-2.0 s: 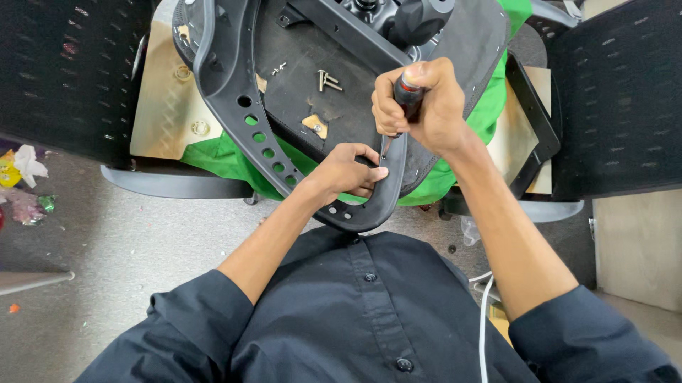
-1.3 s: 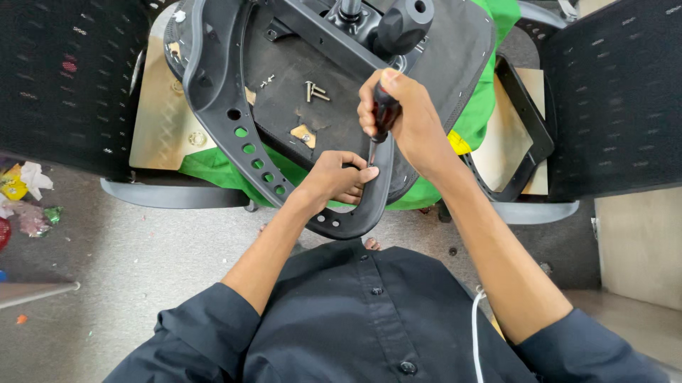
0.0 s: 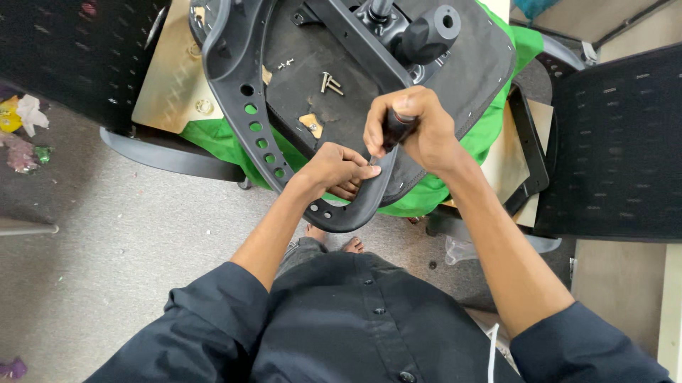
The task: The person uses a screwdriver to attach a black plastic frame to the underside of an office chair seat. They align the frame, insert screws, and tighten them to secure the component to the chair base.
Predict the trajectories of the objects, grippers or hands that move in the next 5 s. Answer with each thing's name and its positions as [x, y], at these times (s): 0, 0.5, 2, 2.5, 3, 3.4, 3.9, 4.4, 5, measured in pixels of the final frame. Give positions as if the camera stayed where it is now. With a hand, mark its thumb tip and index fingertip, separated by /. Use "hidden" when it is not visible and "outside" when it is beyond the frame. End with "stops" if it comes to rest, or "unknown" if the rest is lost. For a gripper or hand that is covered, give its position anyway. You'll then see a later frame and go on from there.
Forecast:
black and red screwdriver: [392, 131] [395, 123] [369, 137] [366, 137] [375, 131] [380, 129] [380, 137] [376, 128] [376, 131]
right hand: [401, 105]/[384, 141] [417, 78]/[404, 108] [371, 89]/[383, 127] [373, 83]/[365, 121] [376, 88]/[392, 125] [404, 67]/[387, 108] [387, 102]/[402, 135] [393, 68]/[380, 113] [377, 83]/[391, 123]

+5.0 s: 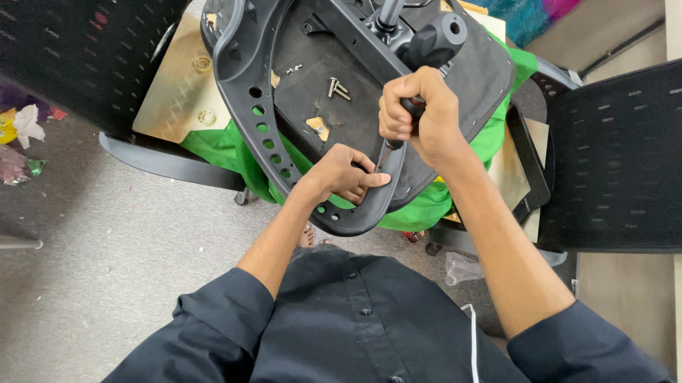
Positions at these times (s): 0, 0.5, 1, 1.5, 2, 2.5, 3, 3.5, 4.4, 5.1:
black and red screwdriver: [401, 126] [390, 131] [390, 130] [398, 123] [405, 124] [388, 127] [394, 124] [399, 123] [384, 131] [390, 126]
right hand: [404, 79]/[415, 119] [381, 94]/[379, 129] [383, 92]/[389, 127] [413, 70]/[397, 101] [406, 89]/[391, 123] [403, 72]/[389, 110] [401, 77]/[379, 101] [406, 69]/[405, 116] [391, 85]/[384, 111] [411, 80]/[388, 118]

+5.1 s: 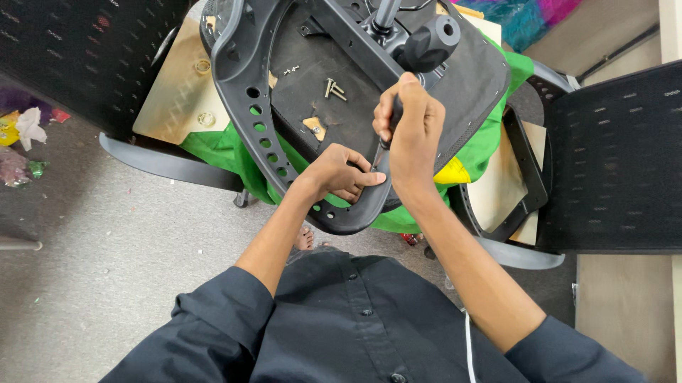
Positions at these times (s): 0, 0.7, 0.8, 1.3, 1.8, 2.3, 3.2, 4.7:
black and red screwdriver: [391, 126] [397, 125] [398, 122] [390, 121] [401, 111] [403, 115] stops
right hand: [412, 80]/[390, 117] [404, 79]/[394, 119] [413, 70]/[395, 107] [393, 75]/[379, 94] [394, 118]/[394, 91] [403, 124]/[413, 112] [420, 121]/[401, 103] [409, 129]/[406, 114]

